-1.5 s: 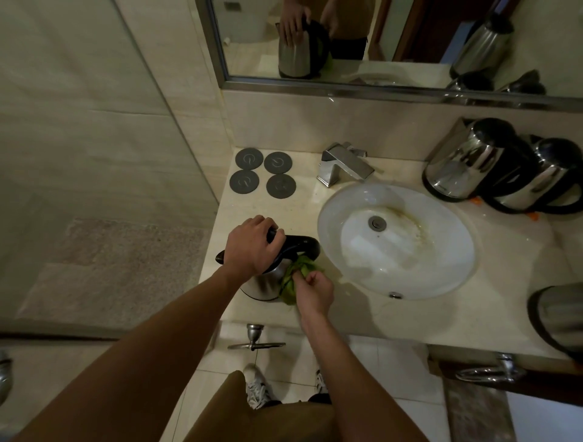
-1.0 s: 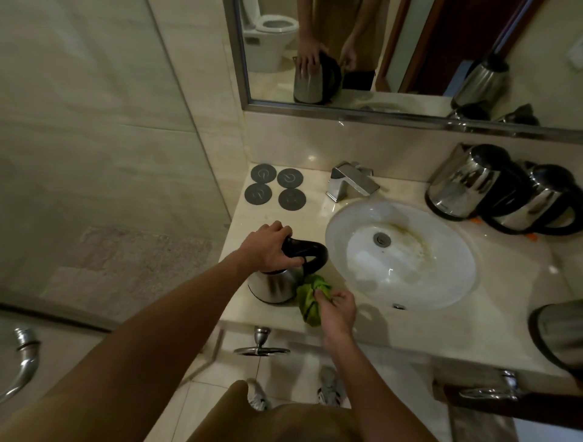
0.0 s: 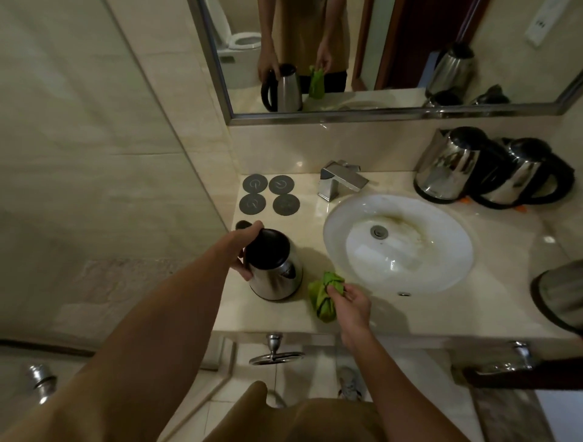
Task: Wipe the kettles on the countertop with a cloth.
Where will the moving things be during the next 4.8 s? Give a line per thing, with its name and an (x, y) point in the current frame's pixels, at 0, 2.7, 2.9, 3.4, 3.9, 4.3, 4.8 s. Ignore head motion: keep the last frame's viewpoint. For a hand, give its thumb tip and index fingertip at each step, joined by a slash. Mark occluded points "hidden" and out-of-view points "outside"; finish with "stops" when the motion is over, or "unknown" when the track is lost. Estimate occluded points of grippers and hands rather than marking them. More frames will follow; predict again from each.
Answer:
steel kettle with black lid: (272, 265) (272, 259) (271, 258) (271, 258) (271, 258) (271, 258) (268, 247)
green cloth: (324, 295) (286, 297) (299, 280) (299, 261) (290, 268) (295, 280) (289, 265)
left hand: (265, 226)/(252, 244) (282, 257)/(273, 220) (283, 257)/(273, 220) (284, 252)/(272, 220) (283, 249)/(272, 216) (280, 271)/(273, 217) (276, 254)/(267, 209)
right hand: (327, 287)/(331, 286) (280, 294)/(291, 289) (295, 286)/(299, 274) (293, 268)/(294, 255) (291, 260)/(295, 252) (292, 261)/(295, 249) (281, 244)/(282, 243)

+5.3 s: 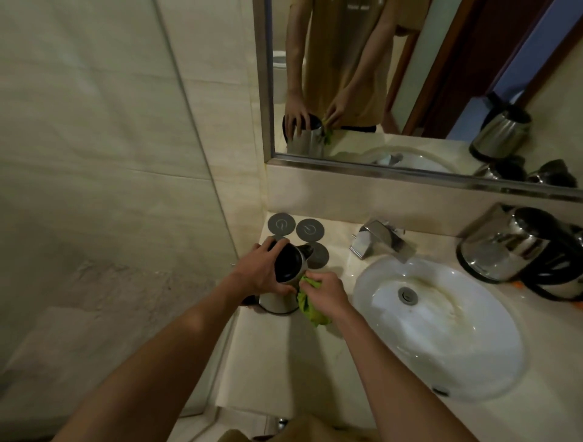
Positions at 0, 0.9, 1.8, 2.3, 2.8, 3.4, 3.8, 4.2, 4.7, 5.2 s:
steel kettle with black lid: outside outside outside outside outside (573, 420) (518, 414) (425, 387) (336, 344) (326, 342)
green cloth: (311, 303) (432, 382) outside outside outside outside outside outside (381, 423) (376, 404)
left hand: (295, 292)/(286, 240) (382, 342)/(380, 322) outside outside outside outside outside (454, 403)/(417, 418) (344, 363)/(325, 402) (334, 362)/(325, 397)
right hand: (302, 281)/(303, 275) (415, 362)/(423, 345) outside outside outside outside outside (501, 438)/(486, 419) (387, 389)/(387, 355) (384, 387)/(388, 360)

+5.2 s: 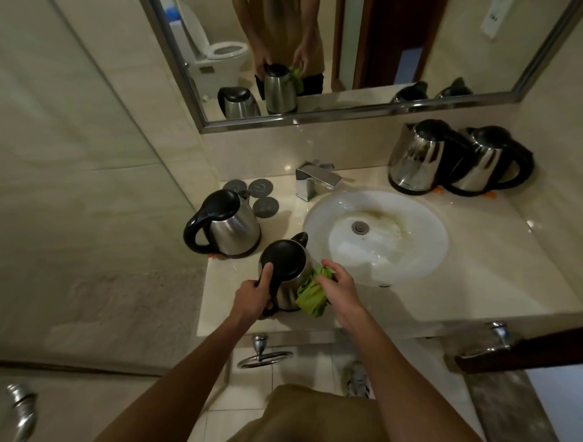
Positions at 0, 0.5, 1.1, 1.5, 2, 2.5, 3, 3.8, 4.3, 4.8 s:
green cloth: (313, 293) (310, 279) (310, 248) (316, 303) (322, 274) (319, 263) (322, 258) (326, 267) (316, 286) (294, 305)
left hand: (270, 265)/(273, 297) (271, 269)/(271, 302) (291, 250)/(282, 253) (290, 247)/(282, 245) (290, 248)/(281, 245) (289, 247)/(281, 246) (289, 247)/(281, 247) (287, 247)/(280, 244) stops
right hand: (316, 278)/(319, 260) (312, 268)/(315, 253) (305, 261)/(302, 245) (323, 290)/(315, 284) (322, 268)/(320, 263) (318, 256)/(317, 248) (313, 251)/(311, 248) (320, 265)/(322, 257) (295, 284)/(317, 273) (285, 305)/(289, 302)

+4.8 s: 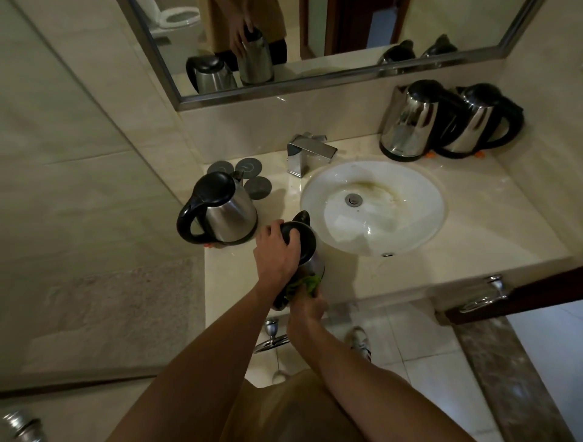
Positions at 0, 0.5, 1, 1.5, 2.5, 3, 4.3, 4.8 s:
green cloth: (306, 285) (304, 290) (312, 288) (319, 278) (320, 228) (322, 284) (336, 262) (325, 260)
left hand: (292, 230)/(284, 223) (293, 229)/(284, 224) (294, 228)/(285, 223) (296, 228)/(285, 223) (297, 228)/(283, 223) (296, 227)/(283, 223) (307, 243)/(297, 219) (308, 241)/(299, 222)
right hand: (298, 287)/(300, 283) (308, 287)/(306, 282) (302, 284)/(301, 278) (300, 275)/(312, 266) (308, 218)/(309, 218) (315, 271)/(316, 272) (331, 272)/(330, 260) (322, 247)/(315, 242)

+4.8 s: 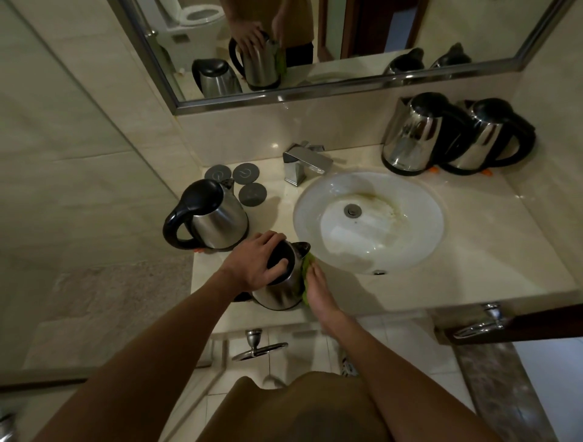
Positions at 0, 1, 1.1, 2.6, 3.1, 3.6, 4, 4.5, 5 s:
green cloth: (308, 276) (305, 304) (289, 316) (308, 281) (311, 275) (307, 261) (304, 295) (306, 263) (301, 259)
left hand: (288, 259)/(283, 236) (288, 259)/(283, 237) (288, 258)/(283, 235) (288, 258)/(283, 235) (288, 262)/(284, 235) (282, 269)/(289, 242) (288, 245)/(279, 244) (286, 249)/(290, 245) (274, 238)/(270, 239)
right hand: (306, 263)/(301, 256) (309, 271)/(292, 282) (305, 285)/(284, 301) (306, 269)/(298, 271) (309, 269)/(304, 260) (312, 271)/(304, 255) (305, 290)/(303, 270) (309, 275)/(299, 255) (300, 262)/(298, 256)

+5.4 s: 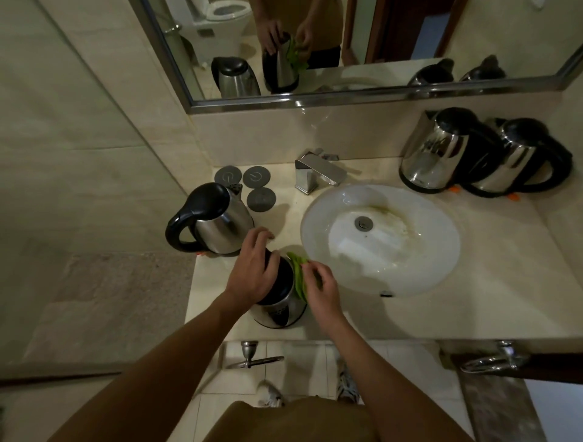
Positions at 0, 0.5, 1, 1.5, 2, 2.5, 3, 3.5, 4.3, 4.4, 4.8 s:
green cloth: (297, 274) (287, 267) (287, 264) (287, 261) (288, 270) (290, 292) (286, 327) (296, 279) (305, 275) (308, 281) hidden
left hand: (277, 251)/(275, 240) (259, 237)/(250, 224) (260, 238)/(250, 224) (259, 239)/(250, 224) (259, 238)/(250, 224) (259, 238)/(250, 226) (260, 240)/(252, 227) (260, 239)/(252, 228) (260, 239)/(251, 226) (260, 239)/(251, 226) (268, 237)/(258, 223)
right hand: (302, 266)/(299, 265) (284, 253)/(275, 250) (281, 254)/(275, 261) (283, 251)/(272, 255) (284, 253)/(274, 254) (293, 284)/(290, 265) (299, 296)/(295, 289) (308, 249)/(283, 249) (309, 278)/(301, 270) (306, 289)/(302, 278) (307, 278)/(297, 268)

